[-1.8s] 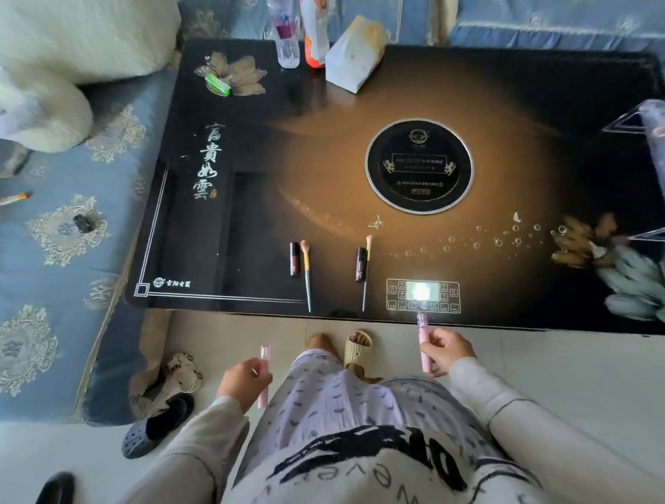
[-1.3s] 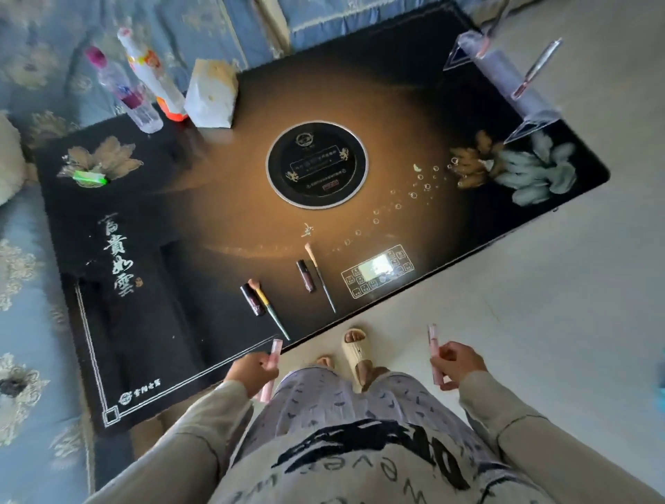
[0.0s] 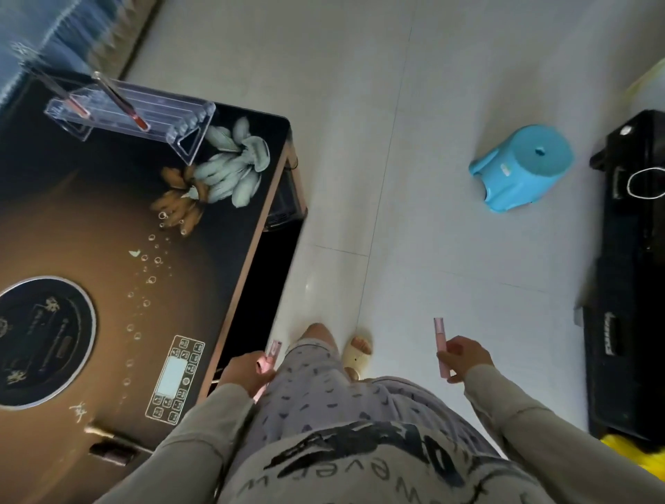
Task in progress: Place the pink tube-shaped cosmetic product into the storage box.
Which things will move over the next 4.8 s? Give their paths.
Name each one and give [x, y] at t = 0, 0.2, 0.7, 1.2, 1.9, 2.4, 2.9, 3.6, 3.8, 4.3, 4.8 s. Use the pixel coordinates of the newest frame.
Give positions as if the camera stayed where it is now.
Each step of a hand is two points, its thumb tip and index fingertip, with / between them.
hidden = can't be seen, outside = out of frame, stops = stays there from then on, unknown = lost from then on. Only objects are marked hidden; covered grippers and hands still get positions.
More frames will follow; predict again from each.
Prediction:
pink lip gloss tube: [267, 367] [282, 327] [307, 184] [317, 132] [303, 94] [224, 40] [218, 34] [207, 34] [192, 41] [196, 49] [138, 71]
pink lip gloss tube: [442, 347] [450, 314] [456, 226] [457, 120] [398, 14] outside outside outside outside [98, 13] [54, 44]
left hand: [272, 367]/[264, 362] [286, 330]/[275, 324] [311, 183]/[301, 190] [320, 134]/[311, 142] [304, 95]/[301, 108] [226, 44]/[228, 57] [225, 47]/[228, 40] [214, 52]/[211, 34] [200, 58]/[197, 41] [200, 60]/[201, 54] [136, 78]/[144, 84]
right hand: [441, 356]/[441, 354] [448, 321]/[449, 320] [452, 234]/[454, 237] [455, 127]/[455, 133] [401, 21]/[401, 25] outside outside outside [123, 11]/outside [107, 26]/[103, 12] [71, 51]/[68, 49]

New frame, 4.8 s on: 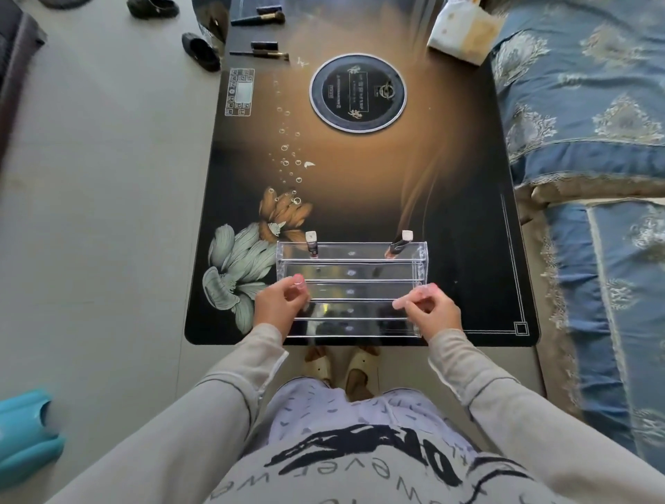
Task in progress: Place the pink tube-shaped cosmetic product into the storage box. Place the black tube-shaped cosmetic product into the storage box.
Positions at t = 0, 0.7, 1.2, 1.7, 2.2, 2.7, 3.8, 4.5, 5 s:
pink lip gloss tube: [298, 288] [314, 274] [317, 270] [312, 272] stops
pink lip gloss tube: [414, 297] [400, 266] [396, 270] [395, 271] [395, 270] [395, 270] [395, 270] hidden hidden
left hand: [307, 287]/[307, 291] [318, 274]/[318, 274] [321, 273]/[319, 273] [313, 273]/[313, 274] [311, 285]/[306, 267] [263, 371]/[268, 371] outside outside outside
right hand: [403, 304]/[404, 302] [399, 261]/[398, 269] [391, 273]/[393, 274] [390, 273]/[392, 274] [399, 286]/[396, 271] [423, 375]/[418, 375] [349, 370]/[347, 378] [264, 389]/[263, 395] [172, 367]/[173, 370]

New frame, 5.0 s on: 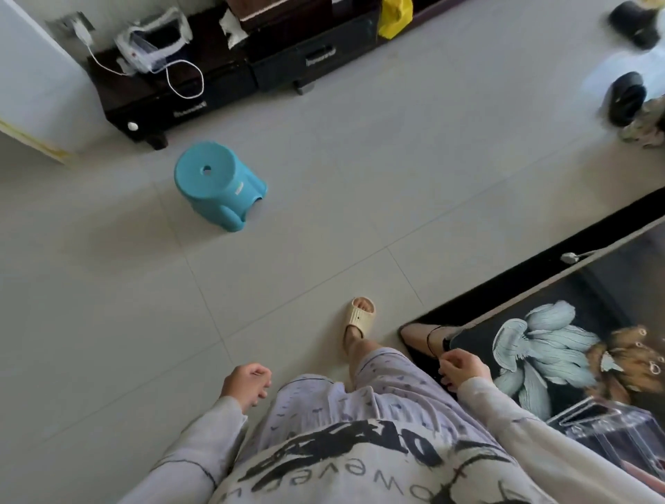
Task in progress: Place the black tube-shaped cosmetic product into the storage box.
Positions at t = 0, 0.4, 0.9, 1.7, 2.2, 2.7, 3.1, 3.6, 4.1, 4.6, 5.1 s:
left hand: [264, 377]/[271, 379] [288, 266]/[295, 266] [379, 112]/[387, 108] [533, 76]/[531, 83] [663, 44]/outside outside outside outside outside outside outside
right hand: [443, 364]/[436, 363] [457, 252]/[449, 252] [493, 226]/[487, 227] [651, 170]/[650, 164] outside outside outside outside outside outside outside

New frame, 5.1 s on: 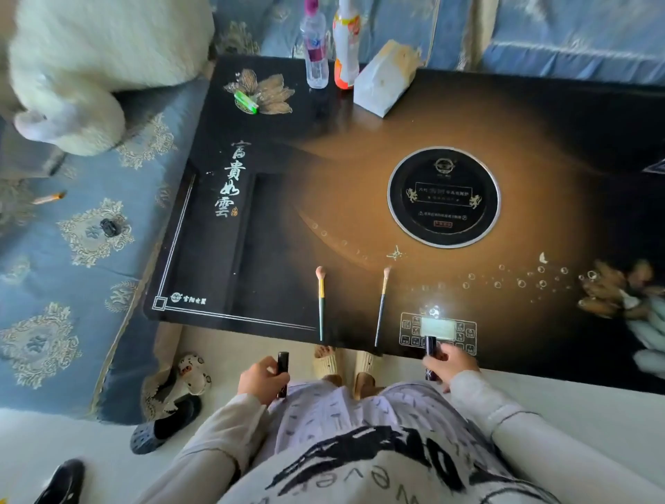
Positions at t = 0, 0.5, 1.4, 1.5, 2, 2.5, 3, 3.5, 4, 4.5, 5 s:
black lipstick tube: [282, 374] [291, 346] [437, 393] [448, 400] [560, 446] outside outside outside outside outside outside
black lipstick tube: [430, 357] [447, 424] outside outside outside outside outside outside outside outside outside
left hand: [284, 376]/[280, 375] [291, 344]/[287, 345] [438, 399]/[432, 382] [449, 406]/[443, 389] [558, 447]/[556, 441] outside outside outside outside outside outside
right hand: [422, 359]/[429, 353] [436, 425]/[440, 425] outside outside outside outside outside outside outside outside outside

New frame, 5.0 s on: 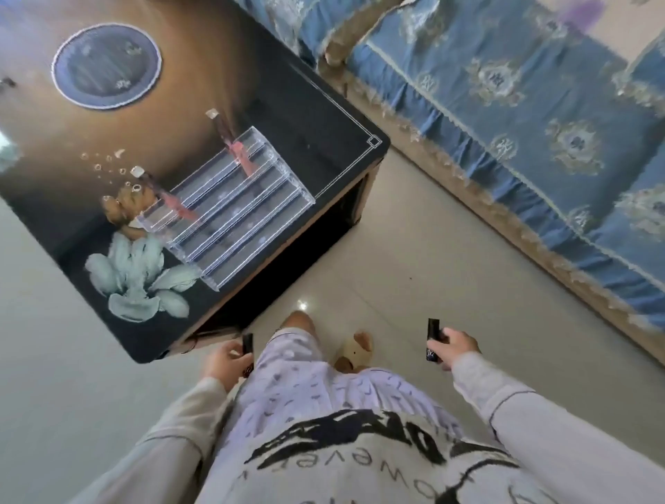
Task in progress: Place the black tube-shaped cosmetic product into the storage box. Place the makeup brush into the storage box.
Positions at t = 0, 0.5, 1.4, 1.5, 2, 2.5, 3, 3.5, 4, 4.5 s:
black lipstick tube: [247, 354] [230, 361] [195, 249] [185, 237] [190, 225] stops
black lipstick tube: [432, 340] [390, 273] [291, 179] [279, 167] [258, 169] [256, 172] stops
left hand: [248, 360]/[243, 362] [234, 359]/[229, 366] [203, 251]/[195, 254] [199, 241]/[187, 240] [198, 230]/[193, 226] [203, 229]/[197, 229] [203, 230]/[197, 231] [198, 240]/[189, 235] [228, 319]/[235, 317] [224, 337]/[230, 331]
right hand: [428, 343]/[432, 344] [386, 275]/[390, 274] [292, 194]/[292, 185] [280, 182]/[279, 176] [261, 178]/[256, 172] [258, 182]/[253, 175] [257, 184]/[254, 178] [274, 183]/[265, 168] [337, 214]/[334, 218] [328, 206]/[326, 212]

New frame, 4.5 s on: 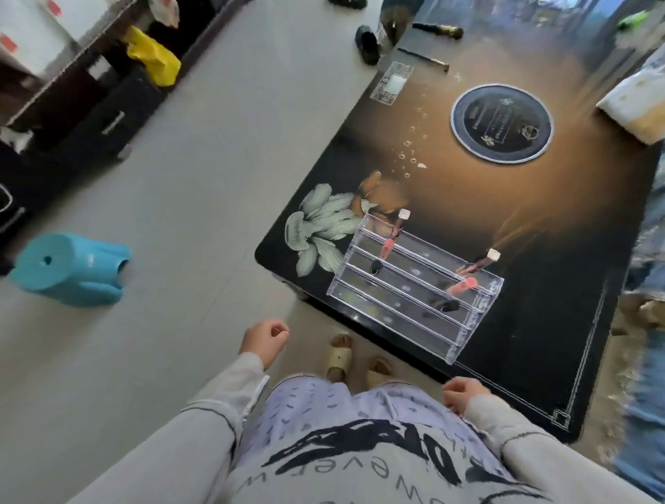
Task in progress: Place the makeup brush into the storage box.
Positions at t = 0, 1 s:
left hand: [282, 336]/[289, 338] outside
right hand: [447, 393]/[439, 392] [351, 374]/[342, 384]

